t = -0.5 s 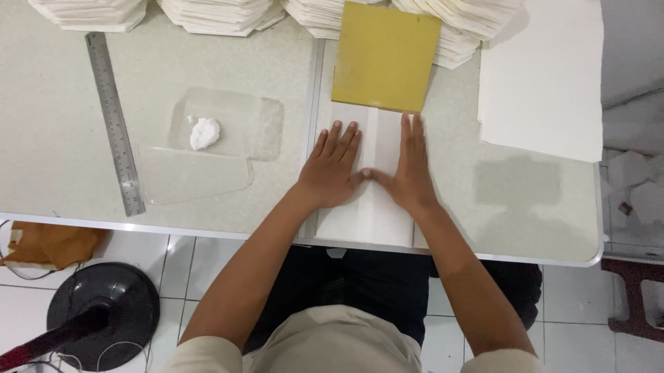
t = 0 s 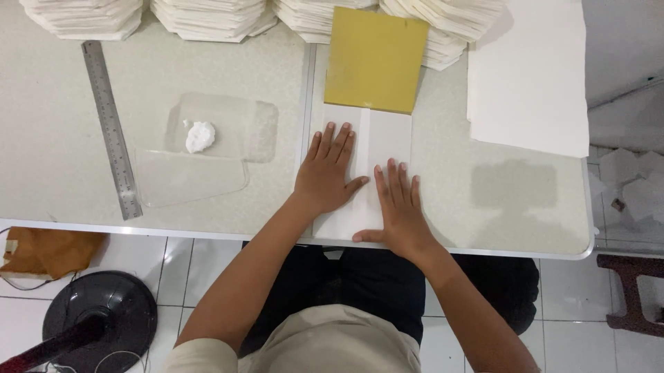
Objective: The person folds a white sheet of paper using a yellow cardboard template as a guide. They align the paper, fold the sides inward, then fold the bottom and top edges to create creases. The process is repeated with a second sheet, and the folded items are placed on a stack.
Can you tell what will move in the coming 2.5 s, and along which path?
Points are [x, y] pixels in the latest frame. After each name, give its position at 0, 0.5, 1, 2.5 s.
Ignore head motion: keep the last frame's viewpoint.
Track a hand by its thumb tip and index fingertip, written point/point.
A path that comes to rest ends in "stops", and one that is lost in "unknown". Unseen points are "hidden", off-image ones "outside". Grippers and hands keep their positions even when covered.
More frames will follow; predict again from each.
yellow cardboard template: [376, 60] [376, 60] [376, 60] [367, 127]
left hand: [369, 176]/[353, 135] [373, 195]/[352, 138] [345, 238]/[350, 151] [349, 155]/[351, 127]
right hand: [349, 238]/[376, 167] [377, 189]/[396, 149] [376, 128]/[426, 76] [375, 210]/[384, 178]

